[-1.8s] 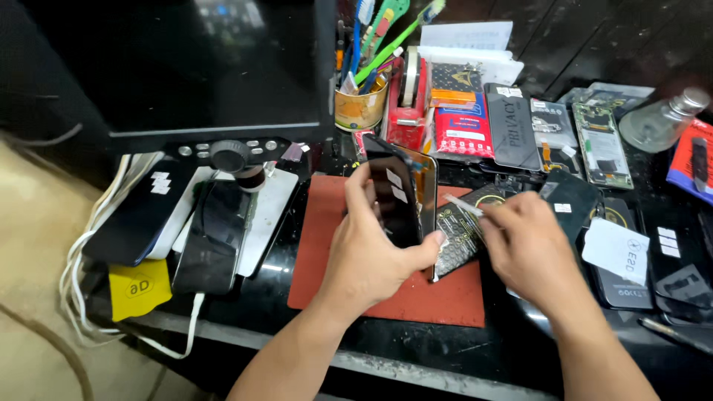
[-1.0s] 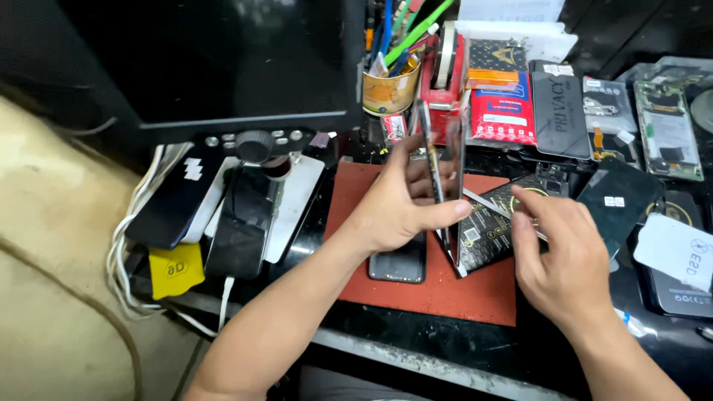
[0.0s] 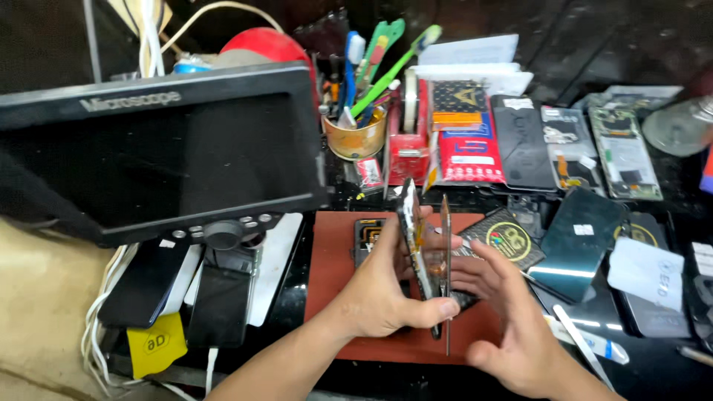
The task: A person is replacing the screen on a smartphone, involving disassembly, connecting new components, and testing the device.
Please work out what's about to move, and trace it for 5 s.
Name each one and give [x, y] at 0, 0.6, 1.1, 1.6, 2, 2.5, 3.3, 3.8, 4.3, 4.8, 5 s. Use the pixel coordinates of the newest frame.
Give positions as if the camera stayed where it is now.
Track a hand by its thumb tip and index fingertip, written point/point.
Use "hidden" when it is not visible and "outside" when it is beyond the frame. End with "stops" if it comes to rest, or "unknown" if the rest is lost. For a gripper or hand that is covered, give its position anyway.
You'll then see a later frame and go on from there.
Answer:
opened smartphone body: [417, 254] [432, 275] [442, 280] [432, 275] [440, 268] [442, 259] [428, 277] [436, 272] [422, 276] [407, 286] [396, 289]
replacement screen with OG film: [447, 267] [467, 285] [463, 283] [465, 278] [468, 276] [477, 265] [481, 281] [463, 278] [455, 293] [448, 320] [439, 325]
thin metal pry tool: [495, 263] [530, 283] stops
left hand: [450, 307]/[431, 218] [475, 349]/[481, 252] [466, 371]/[463, 255] [463, 352]/[459, 252] [463, 351]/[454, 252] [466, 338]/[455, 239] [439, 326]/[454, 243] [461, 345]/[459, 247] [460, 351]/[472, 279] [440, 363]/[470, 289] [423, 361]/[460, 289]
right hand: [476, 356]/[474, 244] [446, 366]/[500, 259] [439, 365]/[483, 263] [442, 360]/[489, 256] [439, 357]/[482, 253] [440, 351]/[487, 247] [466, 369]/[494, 255] [437, 364]/[484, 256] [434, 369]/[492, 259] [481, 365]/[513, 263] [496, 335]/[526, 276]

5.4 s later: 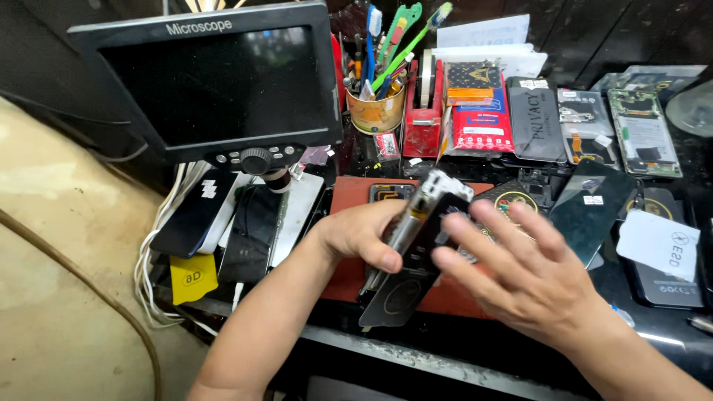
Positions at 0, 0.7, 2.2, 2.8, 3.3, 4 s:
opened smartphone body: [408, 228] [390, 247] [413, 206] [420, 210] [407, 220] [415, 236]
replacement screen with OG film: [414, 267] [414, 243] [439, 182] [448, 184] [436, 222] [442, 241]
white charging cable with light-up plug: [143, 292] [143, 292] [152, 292] [169, 314] [198, 335] [196, 334]
plain white charging cable: hidden hidden [156, 313] [166, 343] [148, 353] [221, 381]
left hand: [397, 268]/[442, 244] [337, 198]/[387, 209] [212, 341]/[217, 342] [233, 368]/[225, 358] [229, 367]/[224, 377] [194, 372]/[220, 352]
right hand: [465, 278]/[438, 253] [399, 277]/[407, 203] [404, 236]/[393, 221] [410, 237]/[392, 225] [406, 269]/[398, 219] [416, 267]/[404, 217]

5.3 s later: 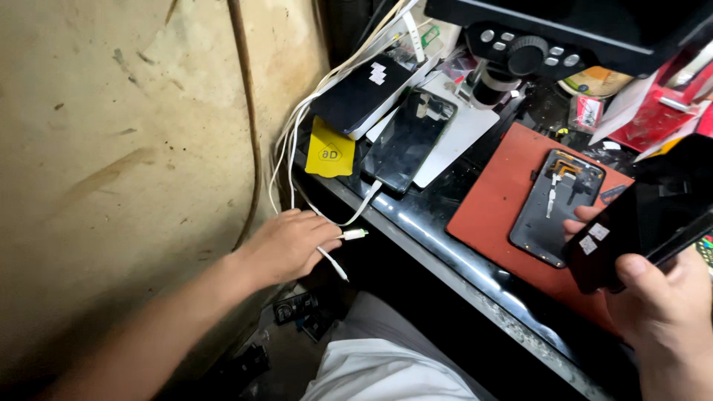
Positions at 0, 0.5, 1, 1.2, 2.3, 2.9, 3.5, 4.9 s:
opened smartphone body: [635, 217] [601, 233] [550, 235] [544, 241] [541, 232] [538, 231] [538, 212] [486, 210]
replacement screen with OG film: [685, 236] [632, 227] [594, 254] [588, 261] [565, 274] [550, 270] [557, 260] [537, 246]
white charging cable with light-up plug: [317, 217] [407, 179] [374, 155] [375, 149] [396, 156] [394, 163] [454, 181] [445, 140]
plain white charging cable: [330, 260] [430, 184] [460, 214] [467, 226] [478, 238] [470, 215] [416, 124] [374, 236]
left hand: [334, 245]/[333, 243] [430, 191]/[434, 183] [483, 205]/[490, 197] [488, 210]/[488, 207] [487, 212]/[494, 213] [499, 223]/[478, 231] [440, 121]/[423, 146] [500, 278]/[523, 237]
right hand: [626, 263]/[613, 204] [570, 283]/[623, 205] [570, 287]/[611, 216] [566, 286]/[609, 216] [573, 278]/[611, 228] [574, 274]/[598, 228] [563, 283]/[619, 231] [498, 307]/[569, 234]

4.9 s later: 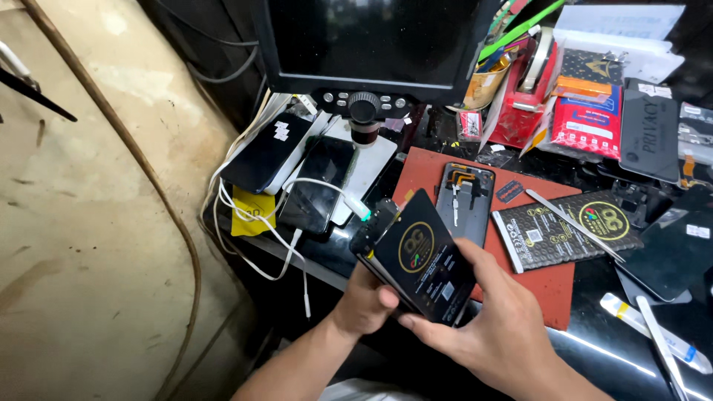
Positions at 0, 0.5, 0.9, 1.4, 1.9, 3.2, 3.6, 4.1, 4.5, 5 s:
opened smartphone body: [377, 236] [359, 285] [368, 258] [410, 252] [341, 279] [340, 366] [337, 371] [339, 365] [341, 345] [341, 341]
replacement screen with OG film: [426, 258] [382, 265] [388, 242] [412, 192] [367, 262] [328, 285] [326, 289] [325, 287] [324, 268] [328, 263]
white charging cable with light-up plug: [323, 184] [303, 184] [318, 166] [316, 164] [289, 187] [274, 180] [273, 182] [275, 179] [275, 164] [277, 160]
left hand: [392, 298]/[418, 251] [369, 302]/[399, 237] [377, 291]/[387, 235] [330, 251]/[374, 220] [343, 301]/[383, 256] [287, 316]/[366, 246] [287, 322]/[363, 247] [283, 315]/[364, 247] [283, 296]/[363, 226] [288, 290]/[365, 223]
right hand: [409, 323]/[450, 240] [377, 327]/[426, 237] [385, 309]/[404, 218] [438, 247]/[400, 243] [362, 336]/[393, 223] outside/[342, 338] outside/[327, 343] outside/[350, 325] [350, 393]/[366, 316] [337, 395]/[350, 325]

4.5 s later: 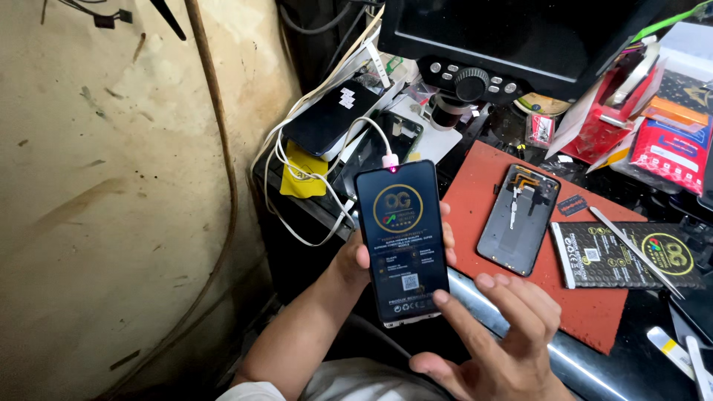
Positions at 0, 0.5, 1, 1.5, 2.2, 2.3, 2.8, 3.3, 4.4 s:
right hand: [416, 368]/[441, 297] [399, 367]/[421, 302] [402, 365]/[427, 300] [387, 353]/[409, 278] [385, 349]/[408, 277] [398, 349]/[424, 285] [396, 342]/[418, 278] [398, 343]/[421, 279] [418, 349]/[444, 291]

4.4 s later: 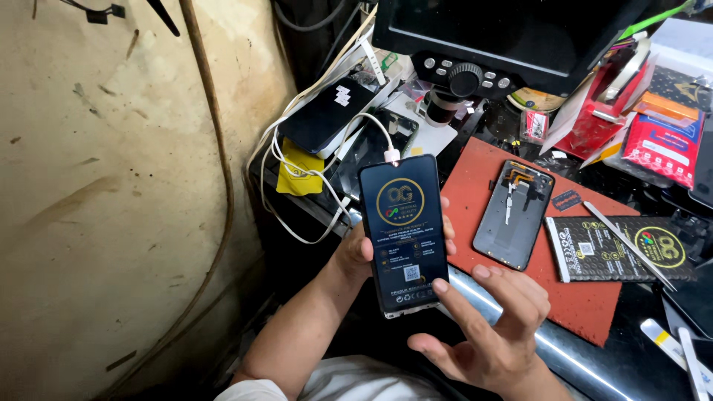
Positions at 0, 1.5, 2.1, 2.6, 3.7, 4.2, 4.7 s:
opened smartphone body: [410, 311] [411, 322] hidden hidden [432, 253] [464, 278] [440, 275]
replacement screen with OG film: [403, 234] [409, 246] [404, 304] [416, 348] [440, 202] [407, 177] [411, 183]
white charging cable with light-up plug: [375, 120] [382, 130] [394, 171] [413, 112] [390, 208] stops
left hand: [365, 249]/[444, 202] [371, 263]/[447, 215] [363, 313]/[445, 275] [370, 376]/[447, 342] [463, 273]/[474, 211] [410, 239]/[442, 164] [447, 266]/[456, 166]
right hand: [415, 344]/[440, 286] [455, 299]/[476, 262] [396, 204]/[404, 233] [403, 148]/[412, 191] [460, 309]/[517, 191] [484, 266]/[518, 252] [469, 275]/[492, 260]

